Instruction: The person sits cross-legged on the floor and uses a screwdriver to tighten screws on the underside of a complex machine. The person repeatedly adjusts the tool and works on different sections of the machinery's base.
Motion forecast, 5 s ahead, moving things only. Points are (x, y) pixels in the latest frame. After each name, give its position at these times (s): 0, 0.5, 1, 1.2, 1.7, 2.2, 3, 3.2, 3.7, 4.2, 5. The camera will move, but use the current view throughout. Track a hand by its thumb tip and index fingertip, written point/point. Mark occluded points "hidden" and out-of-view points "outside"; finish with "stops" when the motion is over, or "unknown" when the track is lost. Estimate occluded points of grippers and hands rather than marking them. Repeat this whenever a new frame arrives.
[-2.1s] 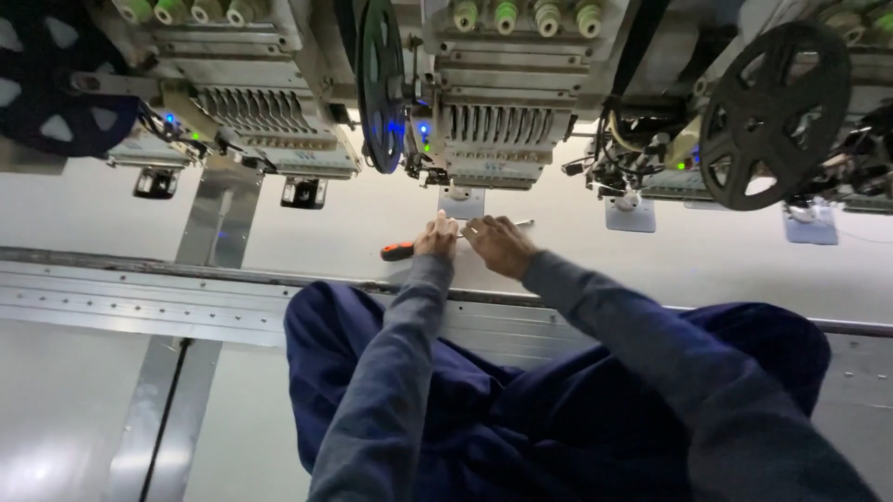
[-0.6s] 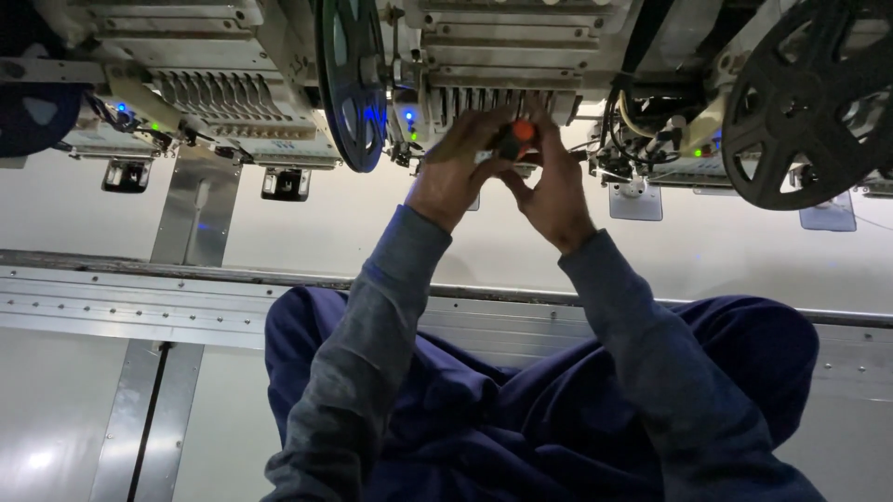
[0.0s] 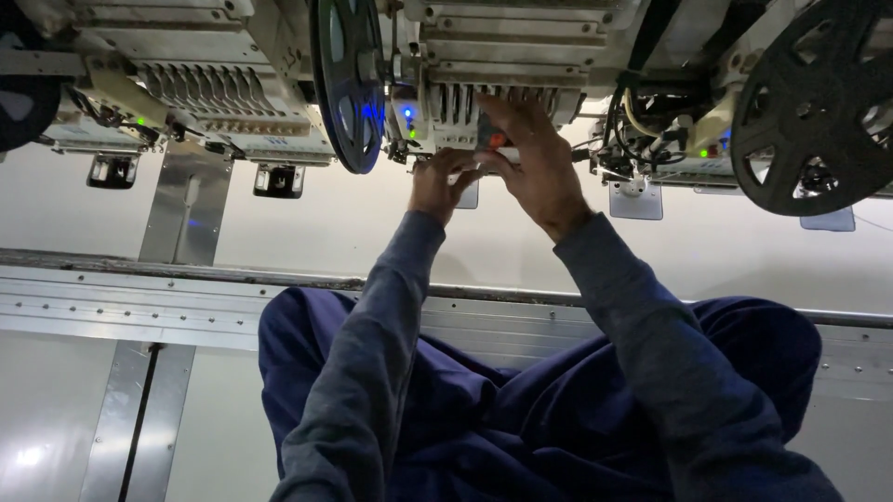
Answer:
orange and grey screwdriver: (491, 142) (475, 152) (462, 148) (456, 142) (448, 149) (461, 147) (477, 148) (481, 146) (478, 144) (477, 138) (468, 156)
left hand: (481, 172)/(479, 154) (487, 165)/(481, 161) (474, 169)/(472, 171) (474, 168)/(469, 168) (472, 170)/(470, 170) (474, 173)/(472, 167) (471, 165)/(465, 154) (489, 167)/(477, 164) (475, 169)/(479, 158) (477, 168)/(482, 160) (479, 172)/(475, 167)
right hand: (476, 156)/(481, 99) (463, 163)/(468, 114) (448, 160)/(454, 110) (442, 152)/(440, 111) (440, 149)/(425, 125) (465, 152)/(451, 119) (479, 167)/(485, 127) (509, 147)/(496, 119) (474, 161)/(481, 124) (465, 152)/(473, 117) (484, 151)/(455, 131)

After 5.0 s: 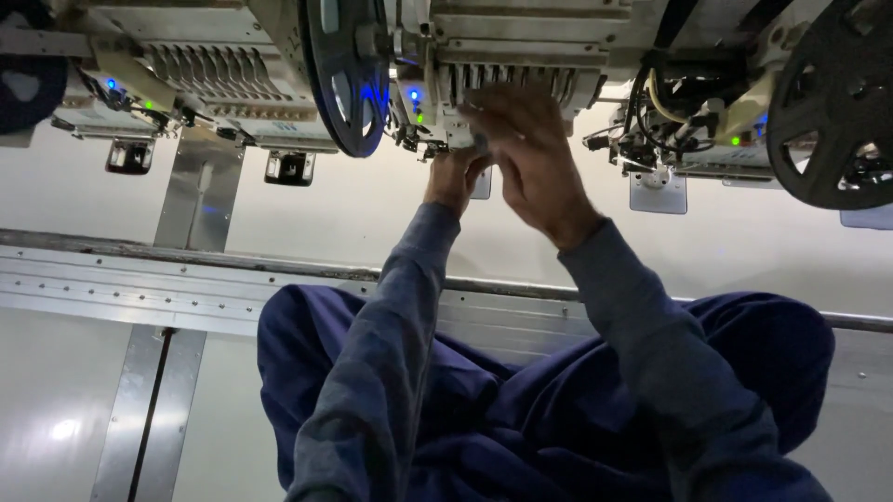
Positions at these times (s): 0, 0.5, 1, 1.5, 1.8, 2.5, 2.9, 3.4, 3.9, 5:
orange and grey screwdriver: (480, 141) (471, 144) (488, 128) (478, 131) (490, 126) (484, 130) (480, 134) (482, 133) (481, 136) (496, 141)
right hand: (494, 132)/(463, 110) (481, 141)/(451, 119) (466, 141)/(478, 103) (464, 141)/(459, 105) (481, 132)/(477, 91) (467, 144)/(468, 100) (484, 124)/(459, 96) (482, 131)/(455, 103) (479, 143)/(457, 117) (506, 133)/(488, 112)

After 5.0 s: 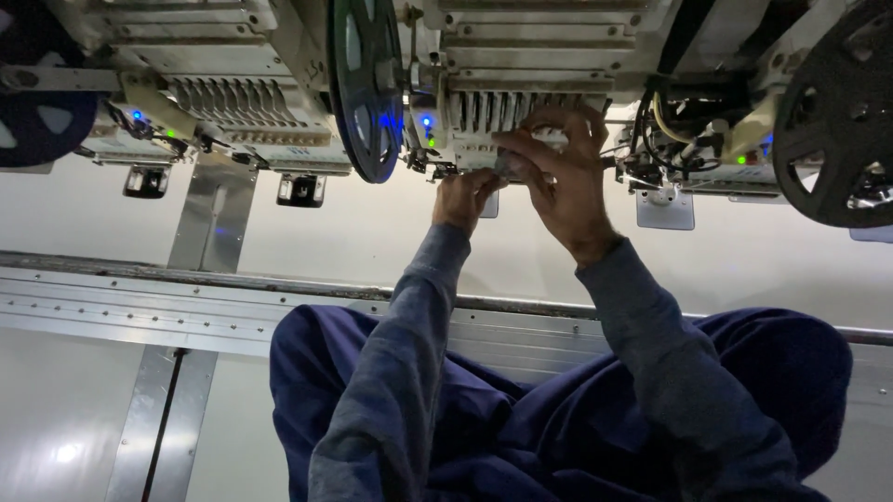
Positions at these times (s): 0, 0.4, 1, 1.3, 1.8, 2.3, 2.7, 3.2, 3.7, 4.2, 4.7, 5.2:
right hand: (517, 157)/(499, 137) (515, 159)/(518, 113) (486, 188)/(495, 180) (503, 176)/(507, 176) (502, 175)/(508, 174) (503, 175)/(506, 174) (502, 176)/(503, 173) (501, 175)/(499, 176) (498, 174)/(513, 169) (496, 172)/(501, 174) (504, 175)/(507, 164) (505, 176)/(503, 169)

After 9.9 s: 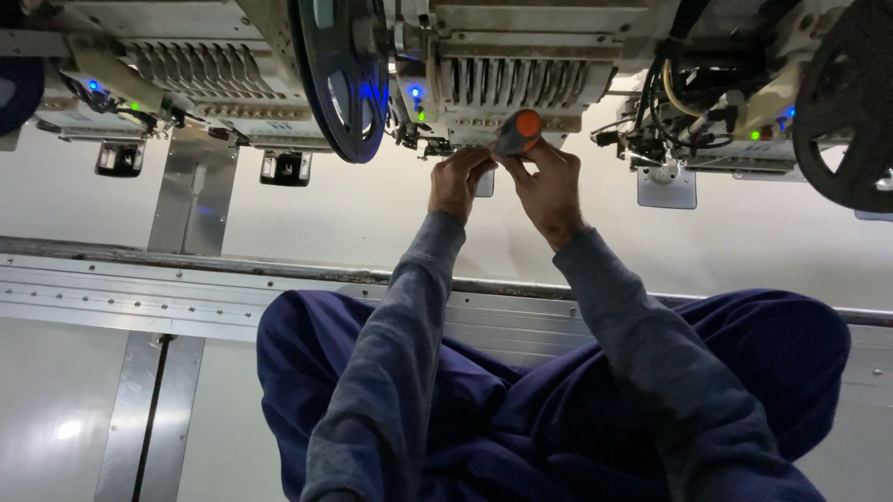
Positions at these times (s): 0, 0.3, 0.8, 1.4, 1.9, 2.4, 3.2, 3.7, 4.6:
orange and grey screwdriver: (516, 137) (518, 135) (519, 136) (511, 142) (504, 148) (502, 144) (527, 134) (546, 132) (540, 135)
left hand: (501, 162)/(498, 155) (501, 161)/(498, 154) (501, 162)/(500, 152) (498, 164)/(498, 159) (499, 161)/(491, 160) (494, 165)/(491, 161) (478, 188)/(481, 179) (492, 169)/(479, 169) (488, 174)/(478, 171)
right hand: (500, 152)/(501, 142) (500, 152)/(503, 143) (500, 152)/(502, 143) (492, 157)/(504, 138) (495, 158)/(505, 147) (482, 166)/(494, 150) (510, 149)/(523, 144) (522, 151)/(527, 136) (522, 155)/(527, 145)

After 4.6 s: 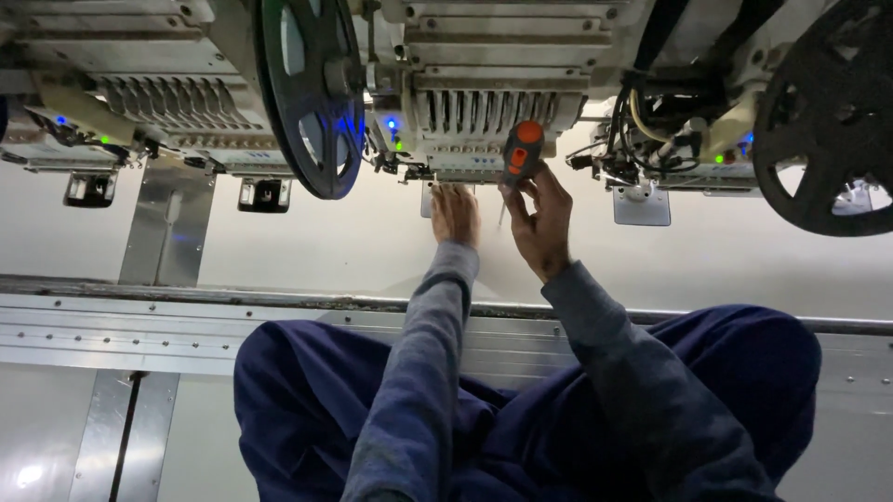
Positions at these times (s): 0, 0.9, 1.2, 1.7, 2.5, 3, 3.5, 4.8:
orange and grey screwdriver: (518, 160) (523, 160) (521, 159) (523, 162) (481, 189) (437, 171) (435, 160) (428, 142)
left hand: (469, 194)/(459, 192) (470, 193)/(456, 187) (468, 192)/(458, 185) (466, 196)/(459, 196) (447, 220)/(441, 199) (427, 188)/(438, 176) (436, 184)/(440, 177) (435, 176)/(437, 171)
right hand: (500, 180)/(505, 170) (503, 178)/(508, 167) (501, 178)/(507, 170) (501, 180)/(508, 173) (444, 199)/(445, 193) (399, 198)/(403, 150) (407, 183)/(407, 133) (398, 155)/(408, 117)

